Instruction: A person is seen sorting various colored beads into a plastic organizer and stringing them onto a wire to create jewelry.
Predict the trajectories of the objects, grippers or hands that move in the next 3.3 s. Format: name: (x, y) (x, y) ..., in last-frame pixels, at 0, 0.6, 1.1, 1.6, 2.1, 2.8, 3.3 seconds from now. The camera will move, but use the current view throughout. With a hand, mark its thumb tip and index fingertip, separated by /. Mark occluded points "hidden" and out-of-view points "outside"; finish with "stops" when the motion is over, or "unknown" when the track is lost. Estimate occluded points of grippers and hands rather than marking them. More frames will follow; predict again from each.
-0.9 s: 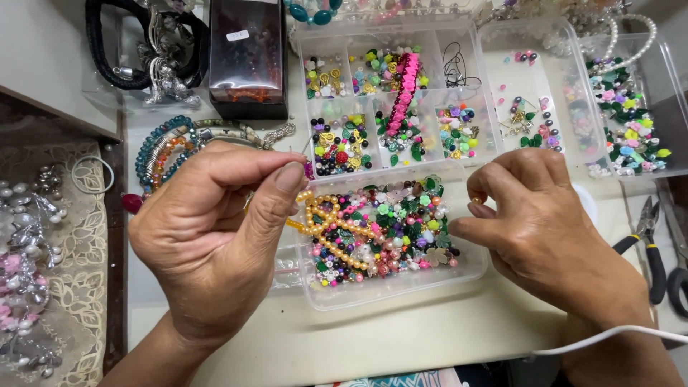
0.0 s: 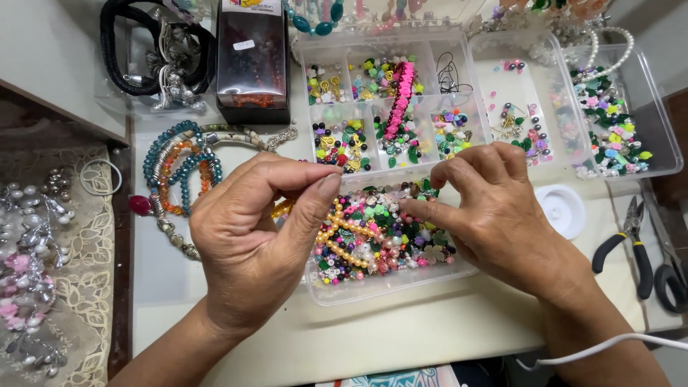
thin beading wire: (342, 169) (347, 172) (349, 172) (351, 172) (353, 173) (355, 176) (364, 180)
left hand: (331, 178)/(328, 176) (336, 181)/(332, 176) (339, 181)/(336, 178) (341, 181)/(338, 179) (342, 182)/(342, 180) (348, 185)/(344, 181) (355, 190)/(354, 185)
right hand: (447, 197)/(407, 203) (436, 198)/(402, 208) (457, 222)/(426, 238) (454, 215)/(415, 225) (472, 216)/(452, 234) (448, 206)/(435, 211) (449, 204)/(440, 210)

